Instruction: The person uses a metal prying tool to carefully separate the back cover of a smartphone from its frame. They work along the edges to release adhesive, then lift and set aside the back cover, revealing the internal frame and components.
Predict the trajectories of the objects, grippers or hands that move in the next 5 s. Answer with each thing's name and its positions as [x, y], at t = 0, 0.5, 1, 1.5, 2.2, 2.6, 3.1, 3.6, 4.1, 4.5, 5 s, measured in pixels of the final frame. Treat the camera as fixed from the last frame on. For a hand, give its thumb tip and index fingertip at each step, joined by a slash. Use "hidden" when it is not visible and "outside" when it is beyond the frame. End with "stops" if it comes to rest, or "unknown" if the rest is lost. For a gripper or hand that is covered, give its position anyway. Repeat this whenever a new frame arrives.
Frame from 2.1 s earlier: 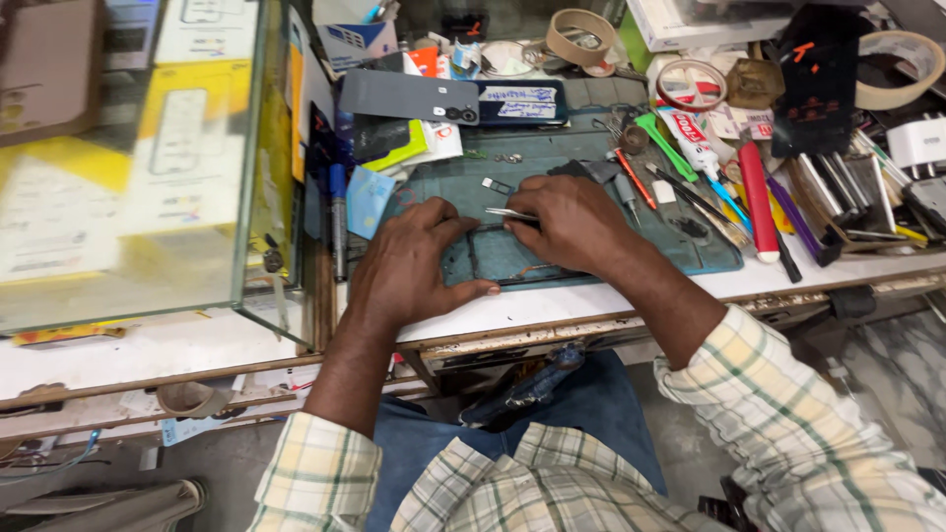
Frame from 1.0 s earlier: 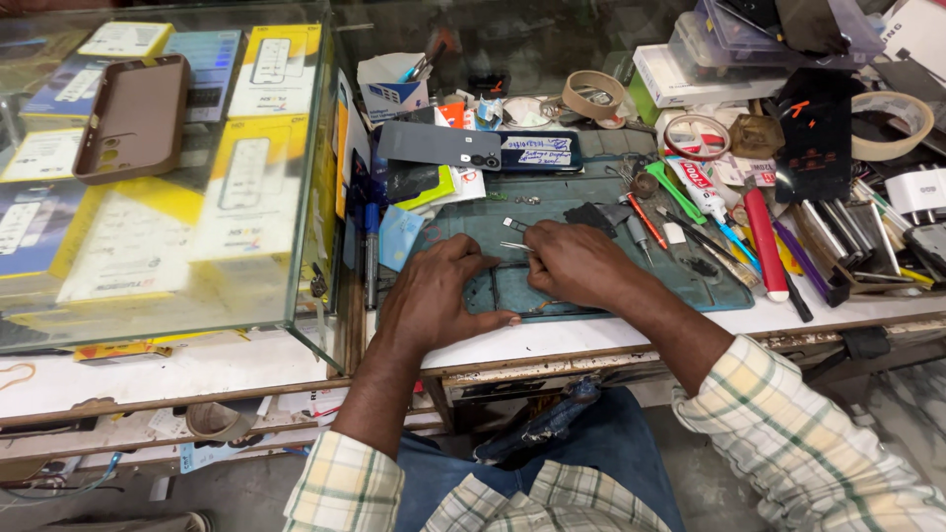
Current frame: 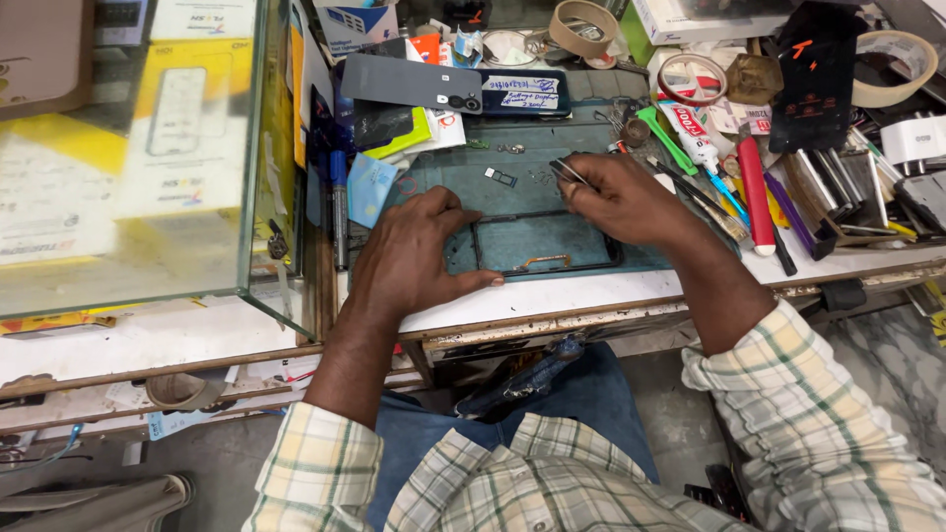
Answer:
metal tweezers: [571, 174] [578, 196] [492, 193] [482, 247] [473, 233] [476, 219] [502, 168] [488, 231] [475, 229] [516, 185] [516, 188]
left hand: [495, 290]/[470, 216] [487, 251]/[474, 212] [458, 220]/[447, 217] [427, 206]/[417, 208] [469, 282]/[468, 220] [482, 285]/[460, 226] [485, 292]/[467, 217] [486, 289]/[468, 214] [479, 286]/[467, 216] [480, 285]/[469, 216] [484, 271]/[468, 220]
right hand: [568, 192]/[576, 199] [553, 219]/[561, 222] [470, 217]/[480, 218] [483, 270]/[479, 256] [479, 257]/[483, 240] [478, 245]/[481, 231] [488, 184]/[493, 185] [489, 256]/[493, 242] [489, 259]/[500, 243] [505, 207]/[514, 202] [493, 195]/[508, 211]

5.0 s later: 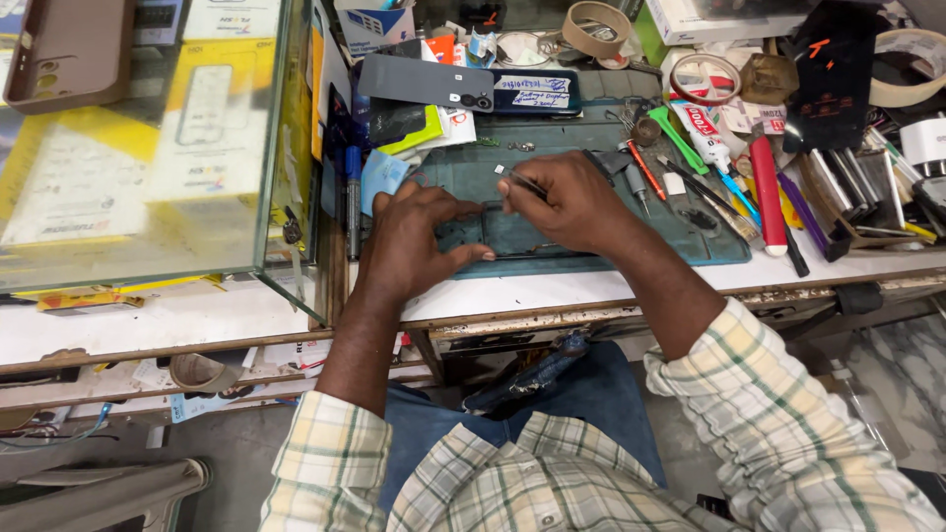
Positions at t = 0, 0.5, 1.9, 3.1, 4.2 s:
metal tweezers: [525, 183] [522, 165] [481, 219] [686, 240] [648, 263]
left hand: [491, 265]/[476, 214] [478, 241]/[472, 227] [488, 271]/[478, 210] [507, 262]/[494, 205] [499, 278]/[491, 206]
right hand: [501, 189]/[516, 206] [490, 176]/[503, 182] [499, 234]/[499, 218] [675, 261]/[668, 232] [611, 265]/[610, 244]

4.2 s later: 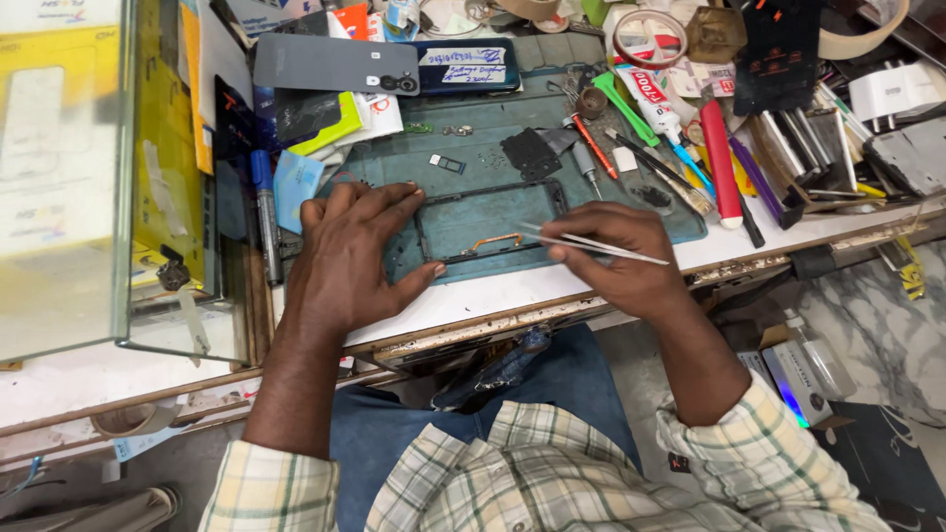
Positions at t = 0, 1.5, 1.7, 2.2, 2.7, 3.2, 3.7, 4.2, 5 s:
metal tweezers: [594, 245] [549, 252] [554, 252] [548, 257] [549, 257] [548, 254] [576, 239] [546, 244] [555, 243]
left hand: [436, 276]/[417, 195] [433, 279]/[414, 202] [434, 279]/[413, 203] [436, 281]/[421, 201] [470, 265]/[466, 250] [462, 270]/[462, 260] [464, 256]/[462, 256] [449, 249]/[454, 247] [385, 242]/[371, 233]
right hand: [555, 250]/[552, 227] [514, 262]/[509, 249] [516, 260]/[514, 246] [512, 268]/[508, 253] [514, 265]/[508, 251] [510, 264]/[507, 248] [534, 250]/[527, 233] [513, 240]/[513, 221] [518, 249]/[516, 226]

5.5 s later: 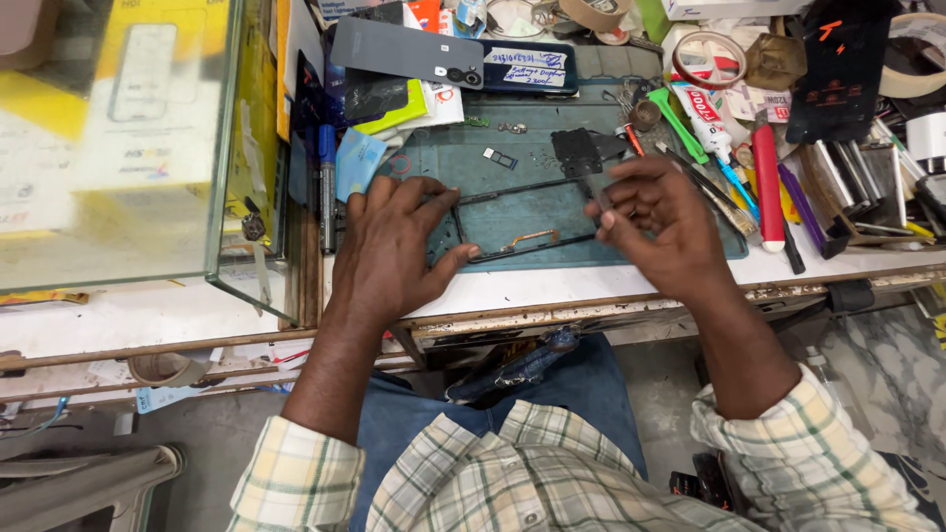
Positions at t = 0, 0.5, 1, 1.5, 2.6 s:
metal tweezers: [602, 198] [554, 250] [548, 253] [532, 254] [563, 233]
left hand: [474, 256]/[454, 194] [481, 275]/[459, 201] stops
right hand: [602, 220]/[600, 180] [560, 257]/[558, 247] [559, 261]/[555, 250] [551, 259]/[543, 251] [573, 240]/[564, 222]

